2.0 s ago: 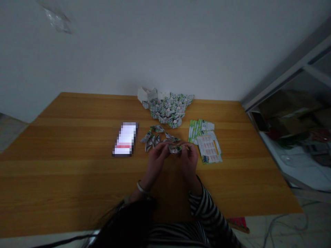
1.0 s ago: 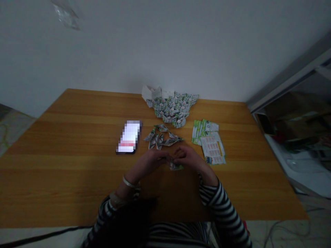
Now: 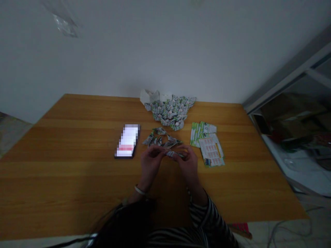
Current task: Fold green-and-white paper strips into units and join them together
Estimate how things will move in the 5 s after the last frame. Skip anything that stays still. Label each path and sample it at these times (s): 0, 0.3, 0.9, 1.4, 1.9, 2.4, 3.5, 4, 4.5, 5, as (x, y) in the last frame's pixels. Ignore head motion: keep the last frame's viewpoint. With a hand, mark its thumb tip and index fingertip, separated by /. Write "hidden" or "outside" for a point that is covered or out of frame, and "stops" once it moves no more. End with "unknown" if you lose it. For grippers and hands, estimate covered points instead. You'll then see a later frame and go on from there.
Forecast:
folded green-and-white paper unit: (172, 154) (172, 155) (175, 155) (170, 151) (169, 148) stops
green-and-white printed paper sheet: (212, 151) (212, 151) (212, 151) (212, 151) (209, 149) (209, 146) (207, 147) (215, 145) (212, 156) (191, 155)
left hand: (167, 151)/(163, 151) (165, 151)/(162, 150) (171, 153)/(168, 152) (165, 148)/(163, 145) (161, 153)/(151, 143) (164, 160)/(157, 149) (159, 156)/(159, 149) (177, 155)/(177, 150) (209, 156)/(206, 161) (186, 154)/(188, 157)
right hand: (172, 154)/(177, 147) (172, 159)/(173, 157) (171, 155)/(178, 152) (180, 157)/(181, 147) (201, 161)/(208, 151) (201, 153)/(206, 147) (204, 164)/(197, 155) (225, 149)/(231, 149) (218, 158)/(214, 155) (203, 167)/(199, 161)

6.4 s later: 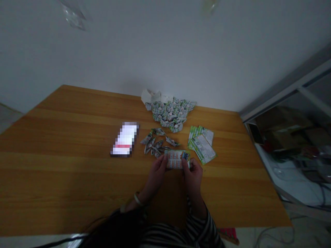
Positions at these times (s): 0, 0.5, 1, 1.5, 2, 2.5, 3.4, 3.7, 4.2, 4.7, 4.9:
green-and-white printed paper sheet: (177, 159) (176, 175) (174, 172) (180, 163) (180, 160) (178, 158) (177, 162) (174, 162) (178, 161) (175, 165) (176, 168)
left hand: (169, 156)/(173, 156) (172, 164)/(173, 166) (172, 160)/(172, 165) (177, 166)/(177, 171) (172, 172)/(172, 150) (172, 162)/(170, 161) (170, 160)/(169, 158) (172, 157)/(172, 156) (173, 160)/(172, 166) (174, 162)/(176, 164) (174, 162)/(175, 159)
right hand: (183, 160)/(188, 170) (178, 166)/(180, 174) (179, 164)/(179, 171) (186, 158)/(184, 165) (188, 164)/(183, 160) (183, 162)/(185, 172) (177, 162)/(185, 149) (177, 158)/(176, 162) (183, 157)/(182, 163) (191, 154)/(176, 154) (183, 159)/(179, 161)

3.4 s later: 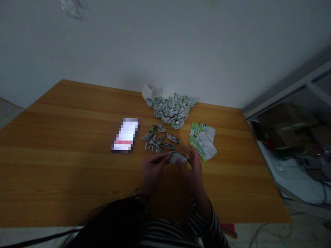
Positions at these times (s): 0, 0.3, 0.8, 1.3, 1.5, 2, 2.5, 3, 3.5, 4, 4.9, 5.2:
green-and-white printed paper sheet: (178, 158) (175, 158) (179, 157) (177, 162) (177, 165) (174, 168) (175, 167) (176, 165) (173, 160) (172, 161) (171, 163) (172, 160)
left hand: (171, 157)/(170, 154) (173, 153)/(173, 152) (174, 156)/(173, 162) (175, 158)/(177, 161) (175, 158)/(176, 155) (175, 157)/(174, 154) (174, 158)/(175, 160) (175, 161)/(174, 165) (171, 158)/(169, 163) (168, 158)/(167, 163) (170, 157)/(170, 153) (167, 155)/(168, 158)
right hand: (179, 158)/(186, 145) (178, 155)/(177, 158) (184, 154)/(183, 160) (192, 151)/(178, 150) (184, 155)/(180, 157) (178, 173)/(175, 165) (180, 162)/(178, 163) (177, 161)/(176, 162) (177, 156)/(176, 155) (177, 157)/(175, 157) (175, 158)/(174, 162) (171, 159)/(169, 160)

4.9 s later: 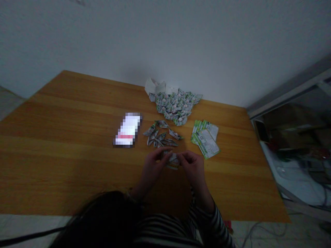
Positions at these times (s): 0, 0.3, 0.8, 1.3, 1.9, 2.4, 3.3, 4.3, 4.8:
green-and-white printed paper sheet: (173, 160) (174, 156) (175, 154) (175, 156) (176, 155) (177, 155) (181, 152) (179, 149) (175, 147)
left hand: (172, 154)/(172, 150) (169, 151)/(170, 154) (170, 149)/(170, 154) (173, 154)/(173, 157) (169, 155)/(171, 154) (168, 156)/(172, 153) (174, 158)/(174, 156) (174, 155)/(174, 154) (169, 152)/(167, 153)
right hand: (177, 155)/(176, 159) (173, 155)/(171, 156) (172, 155)/(174, 152) (177, 159)/(175, 159) (182, 161)/(181, 152) (183, 158)/(179, 156) (181, 157)/(182, 160) (180, 153)/(178, 154) (176, 151)/(177, 154)

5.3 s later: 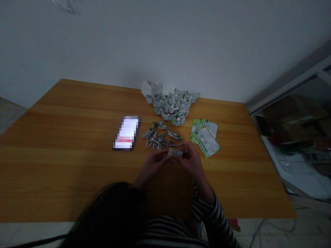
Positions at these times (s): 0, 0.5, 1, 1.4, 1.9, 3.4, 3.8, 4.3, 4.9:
green-and-white printed paper sheet: (175, 153) (174, 155) (172, 161) (176, 157) (176, 151) (176, 150) (178, 154) (178, 155) (177, 163)
left hand: (173, 157)/(173, 153) (174, 156)/(173, 156) (172, 155)/(171, 158) (173, 155)/(176, 157) (176, 156)/(174, 153) (177, 154)/(175, 145) (178, 155)/(182, 147) (171, 155)/(178, 145) (175, 172)/(180, 156)
right hand: (173, 155)/(178, 147) (177, 157)/(175, 156) (178, 166)/(176, 161) (183, 155)/(183, 161) (179, 155)/(174, 155) (179, 155)/(176, 151) (175, 159)/(178, 151) (177, 158)/(178, 158) (179, 161)/(177, 155)

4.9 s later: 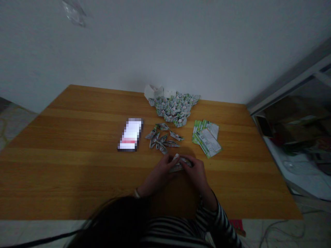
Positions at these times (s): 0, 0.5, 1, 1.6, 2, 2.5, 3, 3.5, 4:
green-and-white printed paper sheet: (179, 163) (180, 165) (180, 165) (179, 166) (179, 166) (178, 173) (183, 166) (179, 162) (178, 160)
left hand: (177, 173)/(182, 156) (179, 173)/(183, 164) (174, 171)/(180, 165) (175, 165)/(177, 166) (174, 167)/(177, 163) (177, 172)/(178, 166) (183, 169)/(178, 159) (176, 159)/(176, 159) (171, 157)/(175, 155)
right hand: (181, 161)/(179, 155) (182, 173)/(179, 164) (184, 172)/(182, 168) (183, 166)/(184, 166) (184, 165)/(185, 161) (182, 169)/(184, 168) (185, 167)/(184, 166) (182, 162)/(180, 162) (184, 160)/(181, 159)

